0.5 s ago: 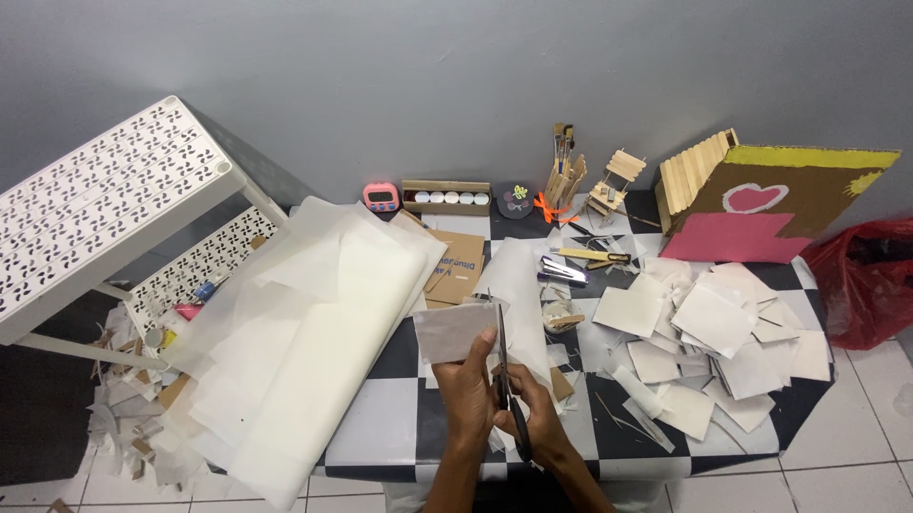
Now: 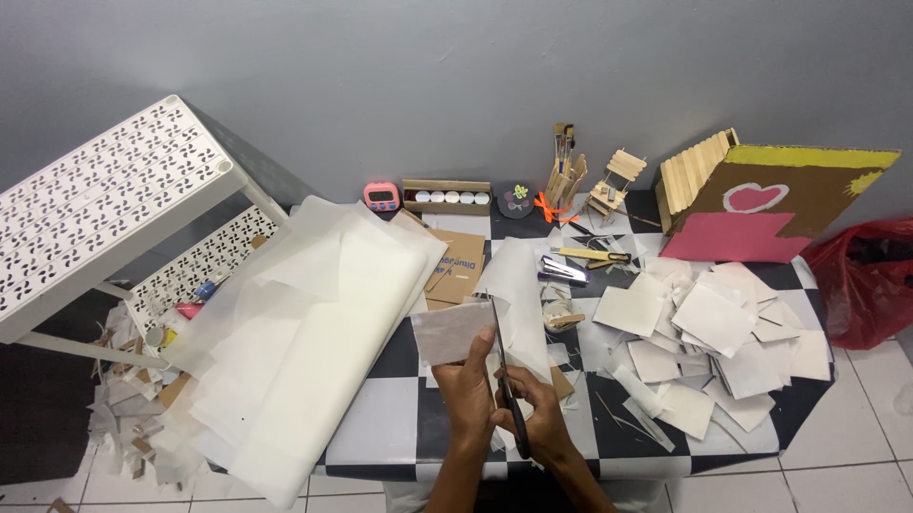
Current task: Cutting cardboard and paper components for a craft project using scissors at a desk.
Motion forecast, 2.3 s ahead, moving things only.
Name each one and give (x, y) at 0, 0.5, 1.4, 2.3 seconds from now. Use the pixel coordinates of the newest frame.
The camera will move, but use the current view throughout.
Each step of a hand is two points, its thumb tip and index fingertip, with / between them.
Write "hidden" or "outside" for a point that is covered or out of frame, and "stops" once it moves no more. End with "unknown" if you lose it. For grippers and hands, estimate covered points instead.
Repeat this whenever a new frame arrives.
black-handled scissors: (508, 385) (509, 384) (510, 368) (488, 373)
paper-covered cardboard square: (454, 333) (452, 334) (435, 334) (439, 352)
small translucent white paper sheet: (518, 306) (517, 307) (514, 310) (511, 326)
left hand: (488, 329)/(475, 321) (487, 330)/(473, 322) (462, 336)/(451, 319) (449, 350)/(455, 326)
right hand: (489, 412)/(493, 376) (493, 414)/(493, 376) (510, 384)/(517, 359) (514, 363)/(525, 327)

